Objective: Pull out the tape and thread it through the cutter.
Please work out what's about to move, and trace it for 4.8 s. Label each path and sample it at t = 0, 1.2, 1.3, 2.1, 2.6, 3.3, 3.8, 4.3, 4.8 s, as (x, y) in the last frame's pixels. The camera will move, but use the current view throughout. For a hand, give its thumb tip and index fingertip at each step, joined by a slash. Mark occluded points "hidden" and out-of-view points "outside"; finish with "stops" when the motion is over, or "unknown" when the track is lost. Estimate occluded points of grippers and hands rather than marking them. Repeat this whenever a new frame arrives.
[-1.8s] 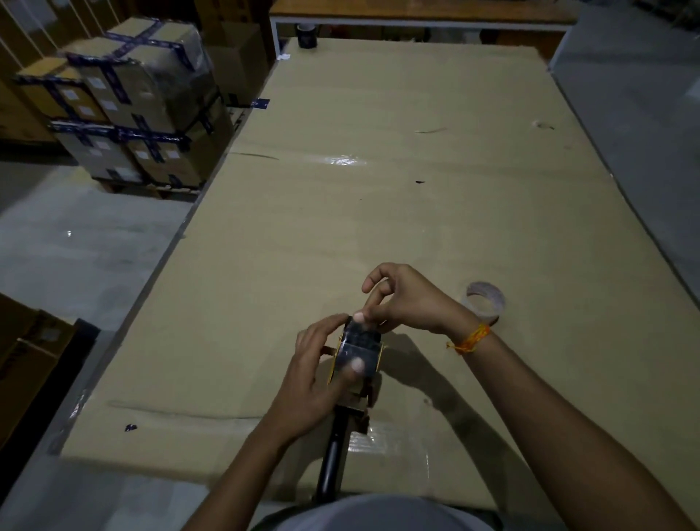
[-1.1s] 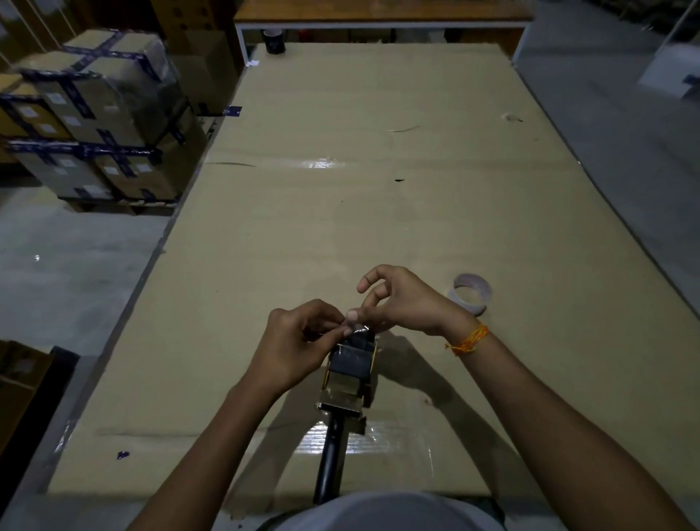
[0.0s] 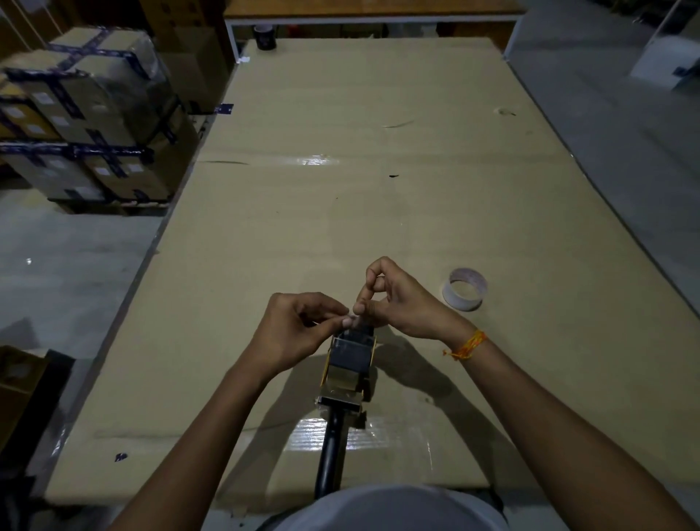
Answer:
yellow and black tape dispenser with clear tape roll: (347, 374) (344, 381) (344, 382) (342, 383) stops
left hand: (345, 321)/(343, 312) (327, 302)/(328, 311) (337, 300)/(337, 311) (340, 326)/(341, 313) (341, 335)/(334, 336) (334, 326)/(330, 333) (339, 334)/(336, 332) (339, 330)/(334, 332) (334, 330)/(328, 333)
right hand: (356, 304)/(370, 283) (351, 320)/(369, 293) (351, 319)/(368, 293) (344, 326)/(358, 300) (341, 332)/(351, 311) (346, 333)/(358, 309) stops

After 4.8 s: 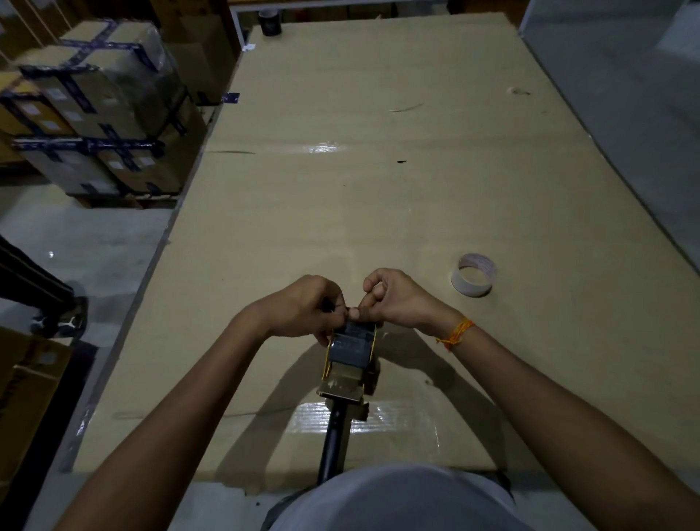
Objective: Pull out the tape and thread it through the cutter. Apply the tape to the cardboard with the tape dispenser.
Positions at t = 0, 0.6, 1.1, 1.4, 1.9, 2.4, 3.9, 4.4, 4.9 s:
yellow and black tape dispenser with clear tape roll: (347, 372) (347, 371) (348, 371) (349, 367) (342, 352) (344, 342) (424, 348) (456, 431) (482, 457)
left hand: (341, 316)/(335, 319) (346, 334)/(344, 313) (348, 330)/(338, 319) (347, 326)/(337, 318) (343, 303)/(342, 301) (318, 290)/(317, 301) (367, 332)/(369, 336) (402, 382)/(413, 384) (428, 391)/(438, 400)
right hand: (352, 318)/(365, 293) (351, 319)/(356, 291) (354, 310)/(362, 293) (379, 279)/(382, 297) (323, 407)/(320, 437) (327, 404)/(334, 405) (441, 404)/(447, 384) (459, 496)/(471, 453) outside

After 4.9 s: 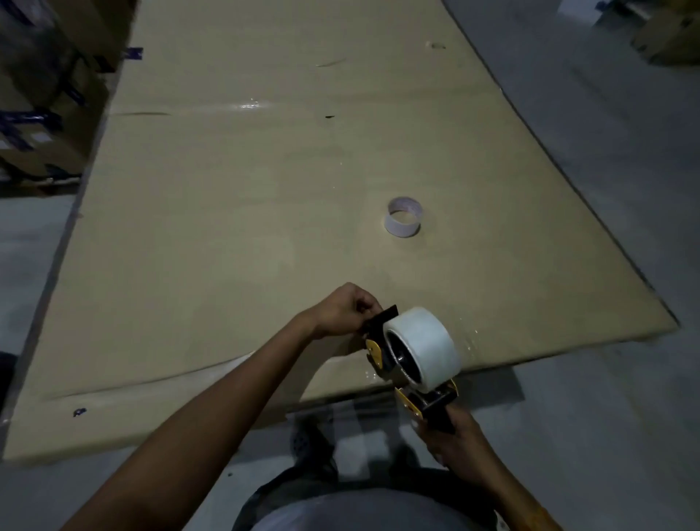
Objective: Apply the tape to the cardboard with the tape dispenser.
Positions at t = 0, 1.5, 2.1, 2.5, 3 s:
yellow and black tape dispenser with clear tape roll: (417, 365) (497, 366) (502, 392) (500, 400) (496, 404)
left hand: (368, 321)/(377, 326) (440, 311)/(428, 313) (456, 327)/(441, 326) stops
right hand: (417, 428)/(419, 424) (490, 424)/(492, 422) (498, 450)/(500, 436) (493, 457)/(496, 438) (493, 469)/(497, 447)

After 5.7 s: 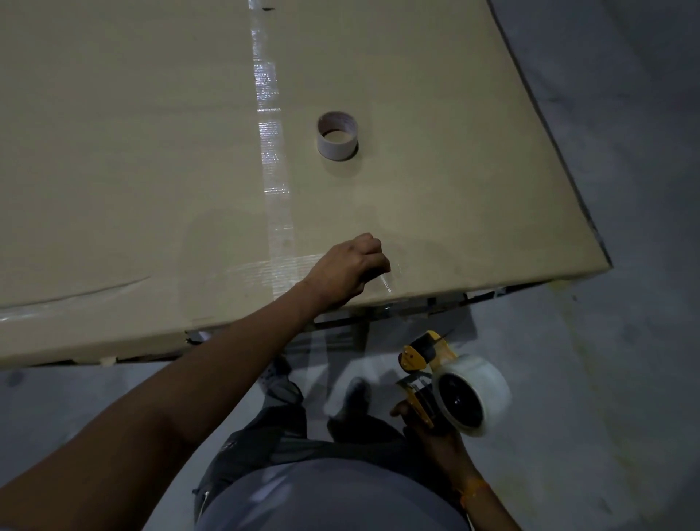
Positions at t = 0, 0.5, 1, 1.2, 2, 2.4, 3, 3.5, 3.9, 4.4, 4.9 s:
yellow and black tape dispenser with clear tape roll: hidden hidden (429, 379) (418, 378) (406, 370) (410, 365) (406, 363) (417, 365) (459, 370) (442, 366) (413, 350)
left hand: (380, 266)/(386, 264) (371, 281)/(379, 266) (389, 333)/(386, 345) (380, 337)/(380, 342) (367, 337)/(377, 331) (370, 333)/(380, 337) (368, 333)/(376, 336) (375, 327)/(383, 336) (382, 324)/(387, 332) (388, 330)/(389, 346) (375, 314)/(374, 347)

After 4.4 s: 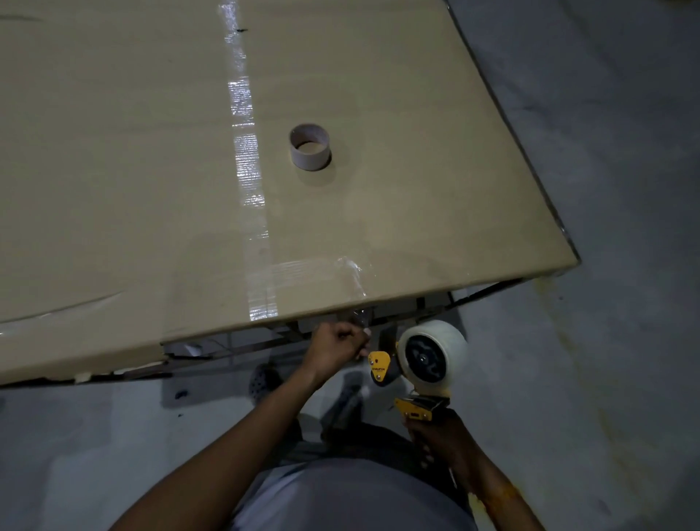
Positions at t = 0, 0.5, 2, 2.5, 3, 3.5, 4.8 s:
yellow and black tape dispenser with clear tape roll: (419, 367) (386, 351) (376, 348) stops
left hand: (365, 333)/(366, 349) (351, 318)/(350, 351) (349, 330)/(350, 339) (344, 331)/(359, 335) (345, 338)/(350, 336) (352, 339)/(356, 337) (357, 331)/(356, 335)
right hand: (402, 417)/(419, 442) (387, 404)/(395, 422) (379, 368)/(384, 422) (375, 372)/(382, 423) (380, 369)/(385, 427) (377, 371)/(382, 421) (382, 370)/(389, 426)

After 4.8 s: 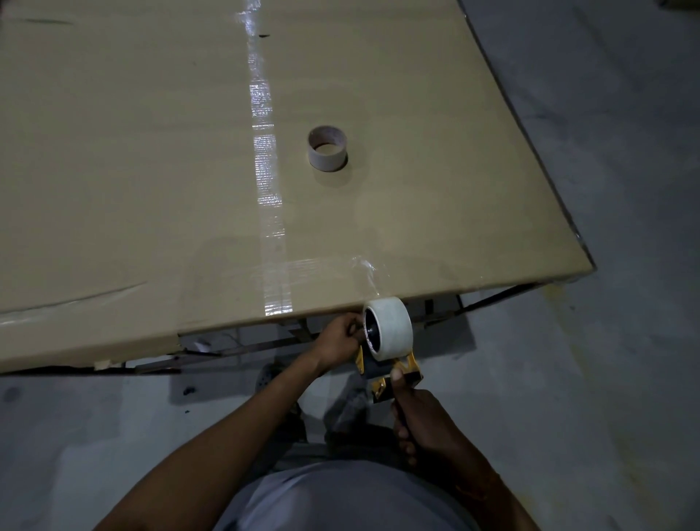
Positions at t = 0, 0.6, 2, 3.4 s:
yellow and black tape dispenser with clear tape roll: (388, 347) (388, 347) (484, 329) (307, 231)
left hand: (369, 330)/(368, 334) (373, 331)/(368, 334) (378, 279)/(385, 294) (211, 203)/(199, 221)
right hand: (395, 367)/(401, 423) (395, 366)/(400, 421) (453, 434)/(435, 354) (311, 287)/(318, 282)

